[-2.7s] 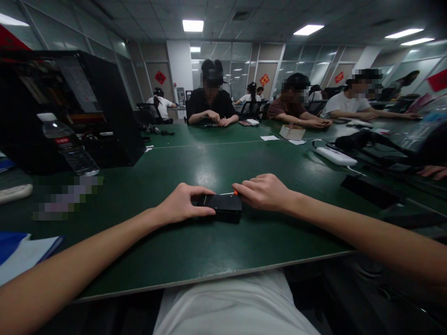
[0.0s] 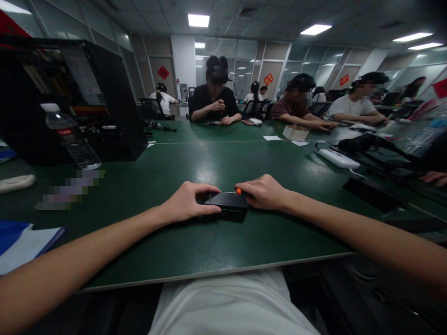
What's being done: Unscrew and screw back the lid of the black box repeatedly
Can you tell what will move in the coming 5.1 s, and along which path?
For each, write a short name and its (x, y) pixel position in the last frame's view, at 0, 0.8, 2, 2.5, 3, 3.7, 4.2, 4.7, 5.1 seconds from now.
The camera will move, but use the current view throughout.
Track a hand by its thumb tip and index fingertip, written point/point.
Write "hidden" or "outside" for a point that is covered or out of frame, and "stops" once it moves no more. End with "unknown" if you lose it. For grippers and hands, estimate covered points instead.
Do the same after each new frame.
flat black lid: (227, 199) (227, 200) (227, 198) (226, 192) stops
orange and black screwdriver: (239, 191) (240, 191) (242, 180) stops
left hand: (222, 211)/(221, 196) (222, 212)/(222, 196) (221, 203)/(223, 198) (217, 184)/(208, 203) (220, 217)/(227, 200) stops
right hand: (244, 194)/(237, 191) (243, 194)/(239, 192) (241, 212)/(232, 199) (237, 196)/(239, 200) (237, 193)/(249, 203) (236, 193)/(251, 203) stops

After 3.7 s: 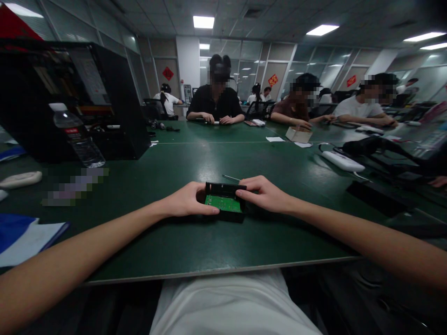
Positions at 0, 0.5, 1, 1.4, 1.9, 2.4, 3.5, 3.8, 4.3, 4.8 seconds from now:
black box with green circuit board: (224, 207) (225, 208) (225, 209) (225, 209) (225, 208) (224, 209) (224, 210) (223, 208) (224, 207) (317, 157)
flat black lid: (226, 190) (226, 189) (226, 189) (226, 190) (227, 190) (226, 191) (226, 189) (222, 183) (213, 172) (211, 171)
left hand: (221, 215)/(225, 202) (221, 215)/(227, 200) (221, 215)/(228, 197) (221, 215)/(228, 200) (221, 214)/(228, 202) (221, 214)/(228, 201) (217, 187)/(218, 195) (212, 178)/(214, 186) (205, 170)/(206, 176) (207, 175)/(209, 177)
right hand: (236, 194)/(251, 204) (236, 194)/(254, 205) (236, 195)/(251, 204) (237, 196)/(252, 204) (238, 197)/(252, 204) (237, 198)/(252, 204) (236, 196)/(250, 206) (238, 205)/(237, 205) (225, 214)/(210, 188) (309, 158)/(314, 146)

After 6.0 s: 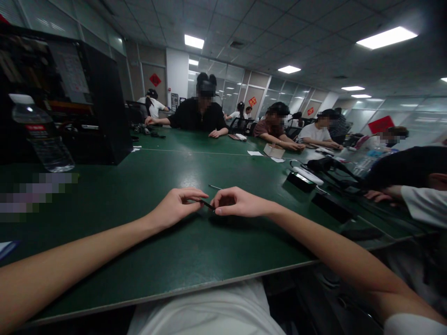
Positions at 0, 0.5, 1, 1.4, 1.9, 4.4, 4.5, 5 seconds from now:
flat black lid: (205, 203) (304, 173) (304, 177) (304, 176) (303, 176) hidden hidden hidden
closed black box: (332, 207) hidden hidden hidden hidden hidden (334, 199) (256, 236)
left hand: (204, 206)/(208, 197) (205, 204)/(207, 197) (205, 205)/(207, 201) (205, 205)/(207, 203) (204, 205)/(207, 205) (205, 207)/(209, 209) stops
right hand: (215, 214)/(215, 209) (298, 169)/(302, 169) (298, 174)/(302, 172) (299, 175)/(303, 173) (293, 175)/(295, 172) unknown

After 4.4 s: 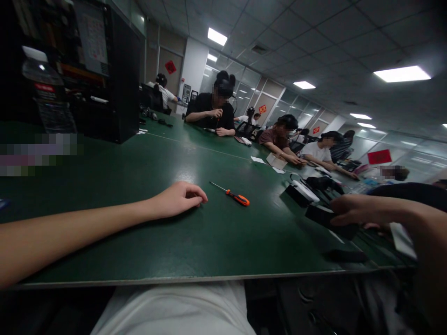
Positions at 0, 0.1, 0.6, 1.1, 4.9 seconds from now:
closed black box: hidden (327, 217) (248, 238) (218, 220) (223, 211)
left hand: (204, 201)/(207, 204) (204, 201)/(207, 204) (205, 202)/(207, 205) (210, 212)/(216, 206) (212, 231)/(230, 226)

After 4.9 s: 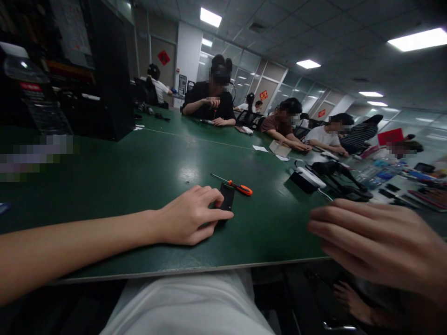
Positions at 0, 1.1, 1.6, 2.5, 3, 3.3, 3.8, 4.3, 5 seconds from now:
orange and black screwdriver: (232, 183) (241, 153) (232, 170) (230, 172) (224, 172) stops
left hand: (214, 222)/(231, 217) (210, 206)/(220, 197) stops

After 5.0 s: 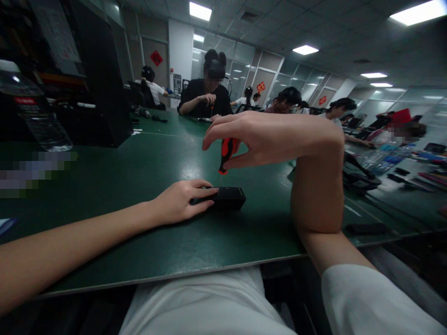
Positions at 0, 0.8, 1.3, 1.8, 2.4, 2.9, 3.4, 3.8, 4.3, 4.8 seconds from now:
orange and black screwdriver: (223, 170) (239, 155) (237, 161) (236, 161) (238, 160) (236, 163) stops
right hand: (223, 165)/(205, 155) (239, 149)/(234, 149) (237, 154)/(231, 153) (237, 152)/(231, 154) (237, 152)/(232, 152) (237, 154)/(231, 155) (237, 154)/(230, 153) (231, 152)/(230, 157) (234, 155)/(227, 156) (231, 157)/(223, 155)

